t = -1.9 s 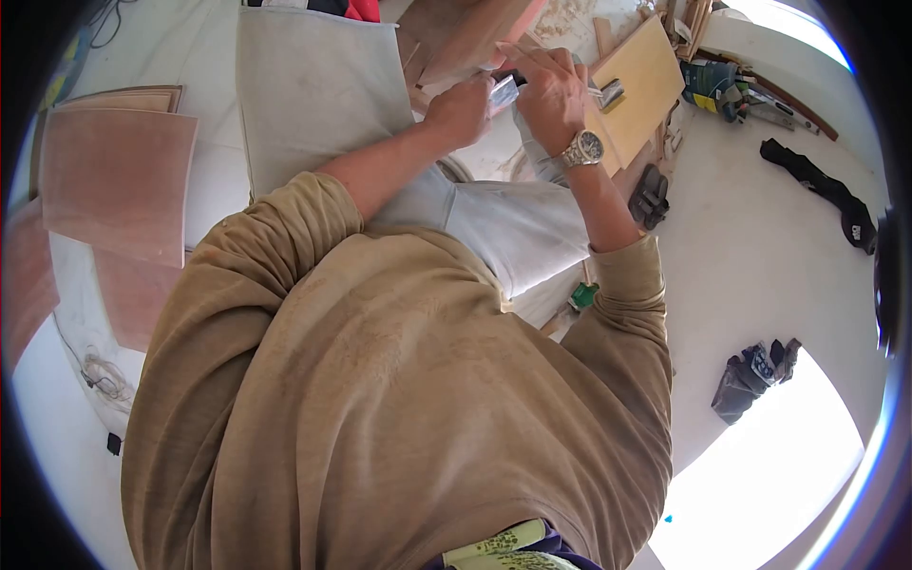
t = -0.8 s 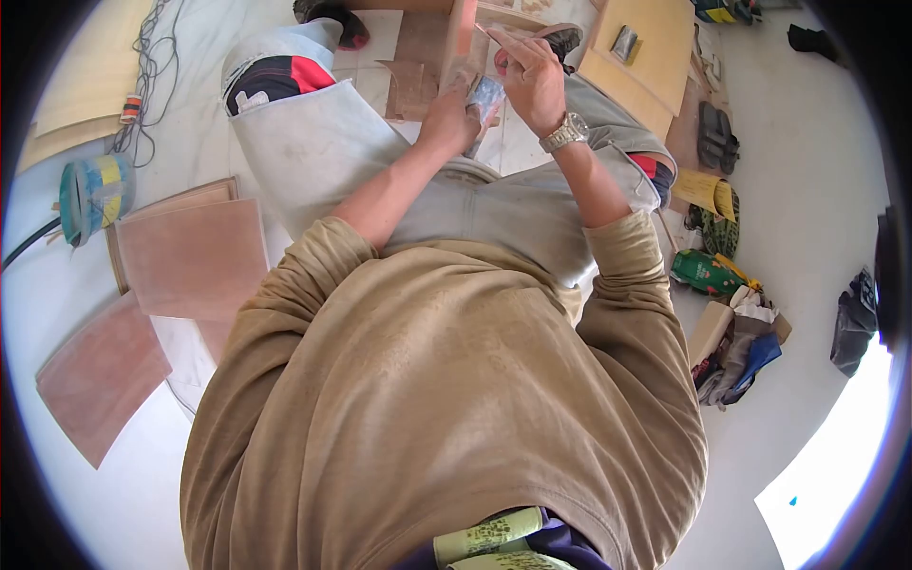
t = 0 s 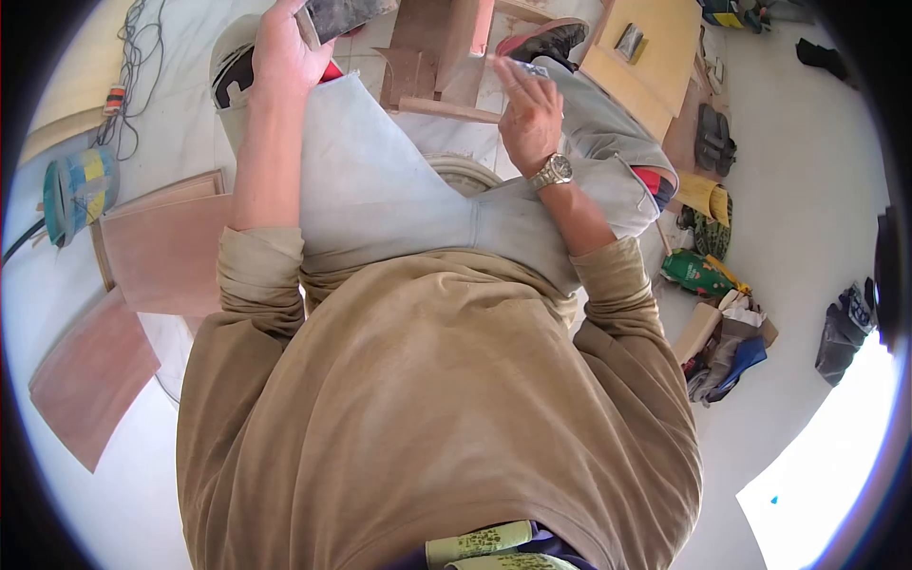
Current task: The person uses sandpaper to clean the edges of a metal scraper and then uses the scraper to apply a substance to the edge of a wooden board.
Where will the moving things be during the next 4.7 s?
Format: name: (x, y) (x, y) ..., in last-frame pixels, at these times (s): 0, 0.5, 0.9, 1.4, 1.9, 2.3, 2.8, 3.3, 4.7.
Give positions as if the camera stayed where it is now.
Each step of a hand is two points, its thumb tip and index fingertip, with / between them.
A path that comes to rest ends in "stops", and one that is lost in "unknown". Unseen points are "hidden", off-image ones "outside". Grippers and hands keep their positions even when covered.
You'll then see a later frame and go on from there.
wide metal scraper smeared with putty: (345, 14) (339, 29) (331, 34) (328, 37) (343, 30) (341, 24) (345, 28) (346, 31) (546, 127)
thin metal scraper blade: (530, 70) (553, 112) (554, 109) (556, 99) (554, 93) (577, 30) (559, 82) (546, 59) (559, 12)
left hand: outside outside outside outside outside outside outside outside (534, 126)/(533, 104)
right hand: (515, 95)/(493, 59) (514, 109)/(483, 75) (503, 105)/(470, 74) (498, 93)/(470, 59) (501, 95)/(467, 65) (526, 25)/outside (506, 88)/(466, 59) (503, 87)/(465, 60) (554, 13)/outside

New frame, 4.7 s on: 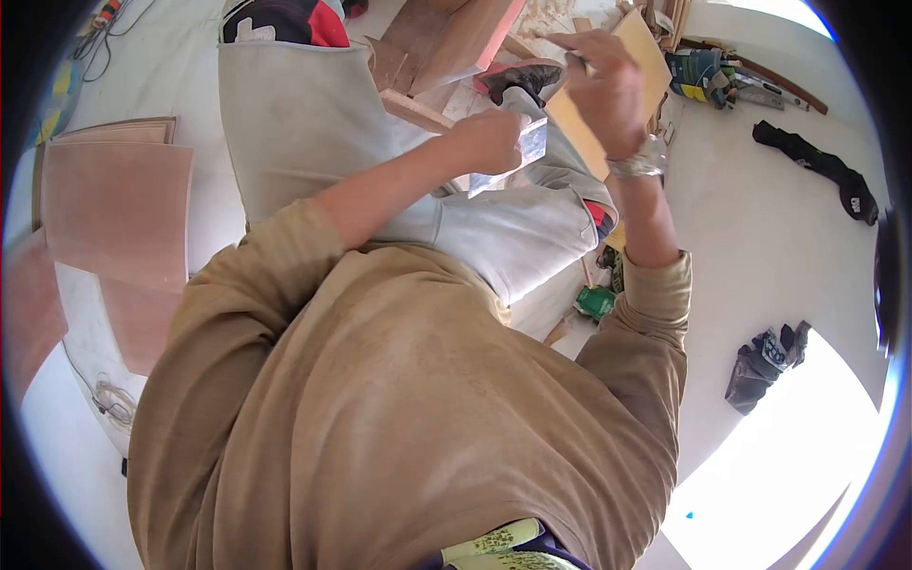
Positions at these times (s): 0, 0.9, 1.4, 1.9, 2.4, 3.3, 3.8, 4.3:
wide metal scraper smeared with putty: (522, 150) (485, 90) stops
thin metal scraper blade: (579, 58) (555, 44) (551, 27) (573, 64) (576, 72) (553, 44) (574, 71) (583, 69)
left hand: (513, 146)/(514, 127) (479, 103)/(467, 93) (477, 101)/(467, 91) stops
right hand: (574, 57)/(555, 29) (514, 74)/(485, 49) (512, 59)/(479, 39) (529, 59)/(502, 32) (520, 70)/(492, 42) (501, 78)/(475, 64) (515, 70)/(489, 46) (519, 65)/(497, 40)

